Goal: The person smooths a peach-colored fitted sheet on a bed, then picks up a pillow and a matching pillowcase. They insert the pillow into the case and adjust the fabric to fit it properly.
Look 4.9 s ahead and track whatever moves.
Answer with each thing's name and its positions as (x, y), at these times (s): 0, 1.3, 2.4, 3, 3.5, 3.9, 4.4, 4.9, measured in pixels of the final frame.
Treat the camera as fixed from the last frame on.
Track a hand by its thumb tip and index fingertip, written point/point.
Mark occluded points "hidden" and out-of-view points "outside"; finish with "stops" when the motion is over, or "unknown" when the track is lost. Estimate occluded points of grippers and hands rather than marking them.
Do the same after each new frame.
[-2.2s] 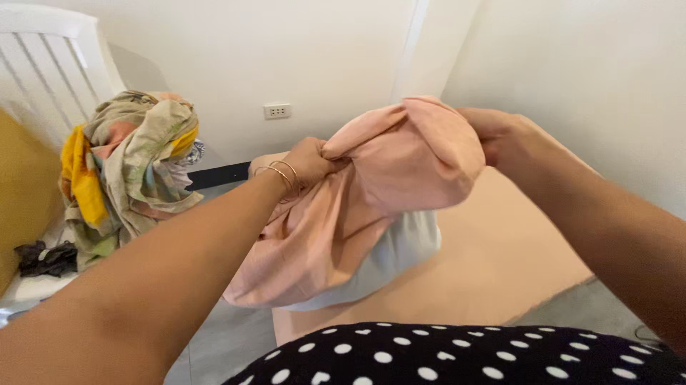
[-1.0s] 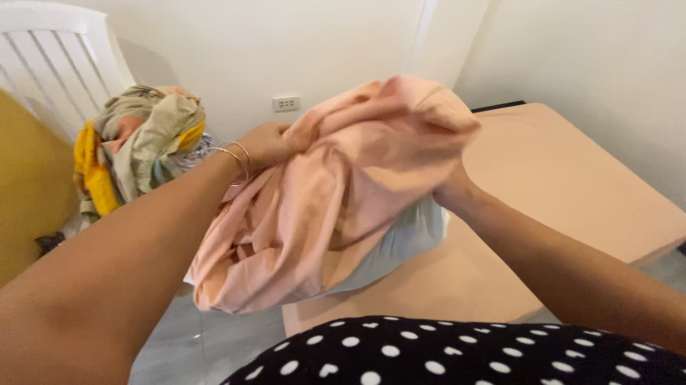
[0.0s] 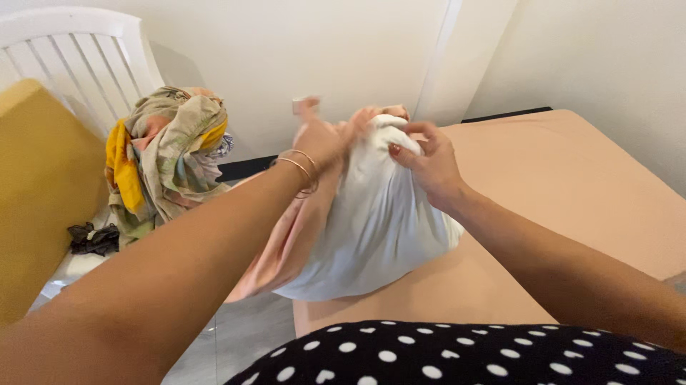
peach pillowcase: (303, 219) (303, 198) (299, 222) (266, 215) (284, 223) (269, 207) (289, 196) (291, 191)
white pillow: (364, 219) (373, 214) (369, 221) (357, 226) (352, 227) (350, 233) (334, 263) (335, 247)
left hand: (370, 136)/(343, 103) (303, 135)/(266, 77) (343, 158)/(308, 124) (352, 202)/(325, 174) (356, 173)/(341, 145) (301, 134)/(284, 106) (332, 123)/(334, 87) (297, 167)/(296, 124)
right hand: (393, 149)/(401, 129) (416, 139)/(424, 77) (397, 155)/(389, 119) (385, 158)/(400, 116) (376, 169)/(381, 136) (380, 184)/(380, 152) (358, 220)/(340, 186) (373, 199)/(361, 160)

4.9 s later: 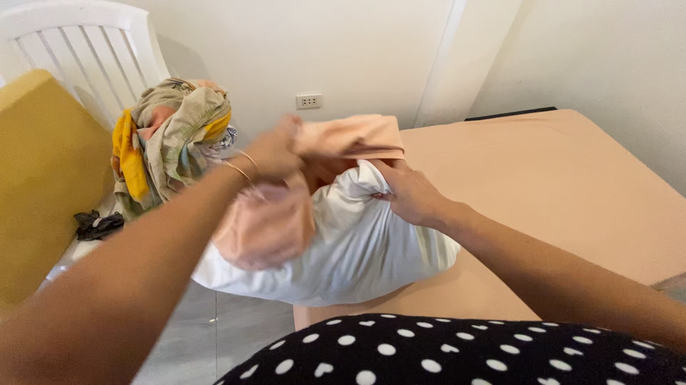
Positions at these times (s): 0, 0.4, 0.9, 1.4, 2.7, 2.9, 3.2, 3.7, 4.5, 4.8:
peach pillowcase: (295, 187) (293, 141) (314, 210) (281, 175) (292, 206) (302, 224) (292, 224) (281, 190) (291, 203) (287, 193)
white pillow: (338, 244) (330, 239) (352, 255) (334, 259) (346, 259) (350, 255) (346, 248) (338, 250) (343, 256) (343, 259)
left hand: (302, 164)/(301, 121) (219, 117)/(244, 94) (299, 188)/(290, 194) (241, 91)/(277, 49) (299, 110)/(306, 124) (359, 196)/(336, 151) (330, 165)/(330, 153) (305, 120)/(314, 104) (297, 126)/(301, 127) (245, 60)/(249, 59)
right hand: (376, 197)/(365, 158) (385, 188)/(385, 143) (374, 204)/(367, 184) (382, 210)/(374, 182) (378, 205)/(372, 180) (377, 202)/(368, 176) (372, 201)/(361, 168) (376, 209)/(344, 170) (376, 211)/(368, 186) (380, 210)/(370, 177)

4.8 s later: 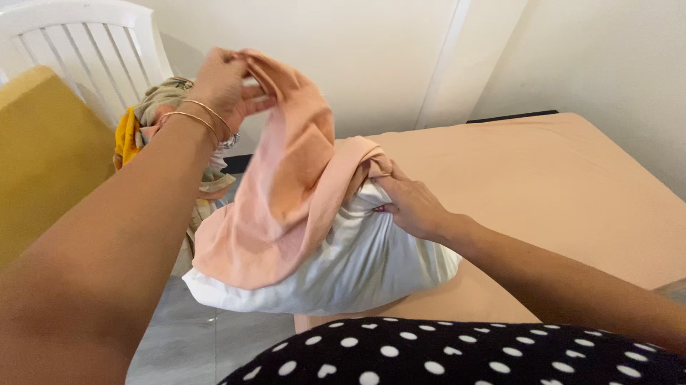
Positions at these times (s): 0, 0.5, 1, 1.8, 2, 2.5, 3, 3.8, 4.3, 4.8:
peach pillowcase: (287, 192) (294, 204) (294, 172) (310, 186) (305, 180) (322, 181) (307, 171) (310, 178) (312, 175) (298, 173)
left hand: (247, 59)/(251, 58) (329, 159)/(332, 154) (290, 118)/(285, 118) (310, 178)/(311, 163) (311, 153)/(310, 151) (349, 166)/(354, 145) (301, 152)/(315, 148) (303, 155)/(323, 142) (304, 149)/(317, 157) (311, 138)/(320, 145)
right hand: (381, 210)/(371, 178) (380, 202)/(379, 158) (383, 210)/(366, 173) (379, 212)/(373, 181) (378, 214)/(366, 181) (376, 216)/(364, 179) (384, 209)/(372, 180) (382, 206)/(371, 176) (385, 208)/(372, 176) (376, 216)/(348, 176)

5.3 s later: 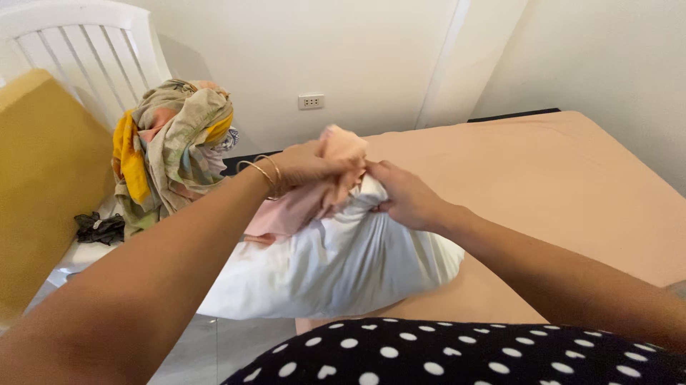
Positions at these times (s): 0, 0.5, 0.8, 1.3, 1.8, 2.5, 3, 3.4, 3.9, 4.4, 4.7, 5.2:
peach pillowcase: (313, 190) (327, 196) (348, 215) (346, 210) (348, 187) (368, 182) (378, 197) (384, 200) (399, 179) (370, 150) (381, 158) (386, 163)
white pillow: (338, 255) (345, 249) (351, 260) (354, 256) (347, 247) (341, 243) (334, 248) (335, 252) (339, 233) (352, 224) (369, 232) (370, 237)
left hand: (351, 160)/(340, 149) (339, 189)/(360, 170) (357, 201)/(365, 186) (348, 191)/(351, 178) (345, 164)/(357, 140) (366, 128)/(372, 114) (382, 149)/(389, 110) (391, 151)/(379, 105) (327, 154)/(325, 155) (256, 126)/(270, 123) (263, 140)/(286, 162) (291, 168)/(288, 168)
right hand: (372, 209)/(360, 175) (379, 182)/(374, 162) (379, 184)/(389, 139) (391, 180)/(374, 142) (433, 194)/(422, 190) (429, 241)/(423, 232) (395, 153)/(393, 109) (403, 140)/(409, 135) (441, 125)/(450, 121) (473, 111)/(484, 119) (485, 105)/(491, 113) (501, 108)/(503, 119)

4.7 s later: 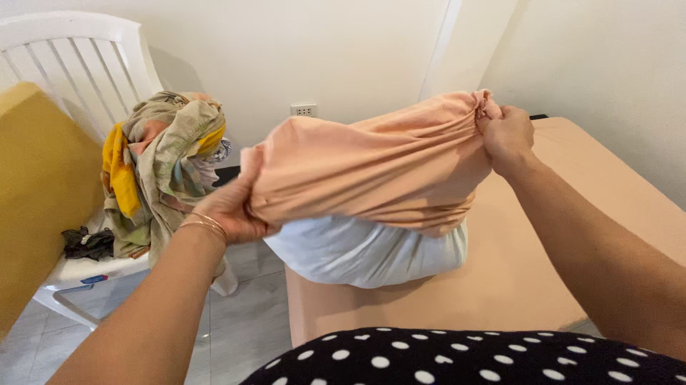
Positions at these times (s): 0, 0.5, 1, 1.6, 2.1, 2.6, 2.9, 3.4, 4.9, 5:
peach pillowcase: (375, 166) (380, 170) (401, 174) (415, 177) (410, 187) (439, 208) (445, 214) (447, 216) (445, 229) (448, 229)
white pillow: (364, 241) (365, 245) (372, 246) (375, 247) (372, 249) (382, 248) (385, 251) (382, 252) (382, 262) (381, 262)
left hand: (255, 150)/(279, 172) (285, 178)/(281, 177) (302, 173)/(304, 174) (311, 177)/(313, 179) (309, 149)/(313, 152) (339, 137)/(347, 135) (345, 136)/(358, 135) (341, 128)/(365, 135) (370, 158)/(379, 159) (373, 158)/(381, 152)
right hand: (478, 113)/(484, 120) (494, 115)/(496, 125) (518, 124)/(512, 135) (537, 133)/(532, 141) (507, 148)/(521, 140) (405, 192)/(402, 170) (408, 176)/(406, 159) (402, 165)/(407, 162) (411, 189)/(422, 174) (407, 191)/(425, 175)

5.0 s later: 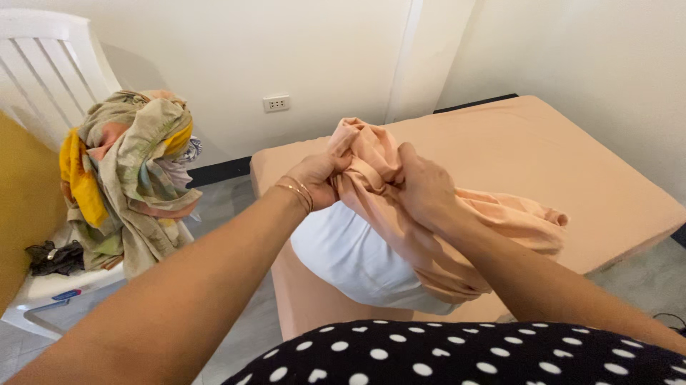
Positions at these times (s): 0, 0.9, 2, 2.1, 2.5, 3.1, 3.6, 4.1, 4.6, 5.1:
peach pillowcase: (429, 219) (428, 203) (416, 204) (416, 203) (414, 206) (419, 191) (450, 139) (462, 69) (412, 52) (435, 76)
white pillow: (364, 257) (368, 243) (361, 242) (358, 245) (354, 251) (359, 245) (378, 209) (398, 199) (385, 202) (390, 205)
left hand: (350, 153)/(358, 146) (333, 135)/(339, 138) (317, 129)/(329, 128) (315, 131)/(326, 130) (309, 132)/(319, 129) (306, 126)/(321, 125) (342, 145)/(330, 117) (383, 95)/(353, 97) (370, 105)/(346, 107) (380, 115)/(349, 105)
right hand: (386, 185)/(403, 167) (390, 150)/(409, 129) (400, 176)/(411, 185) (399, 182)/(409, 185) (405, 187)/(406, 177) (420, 169)/(425, 163) (472, 104)/(468, 107) (501, 49)/(483, 45) (402, 72)/(423, 36) (440, 30)/(455, 32)

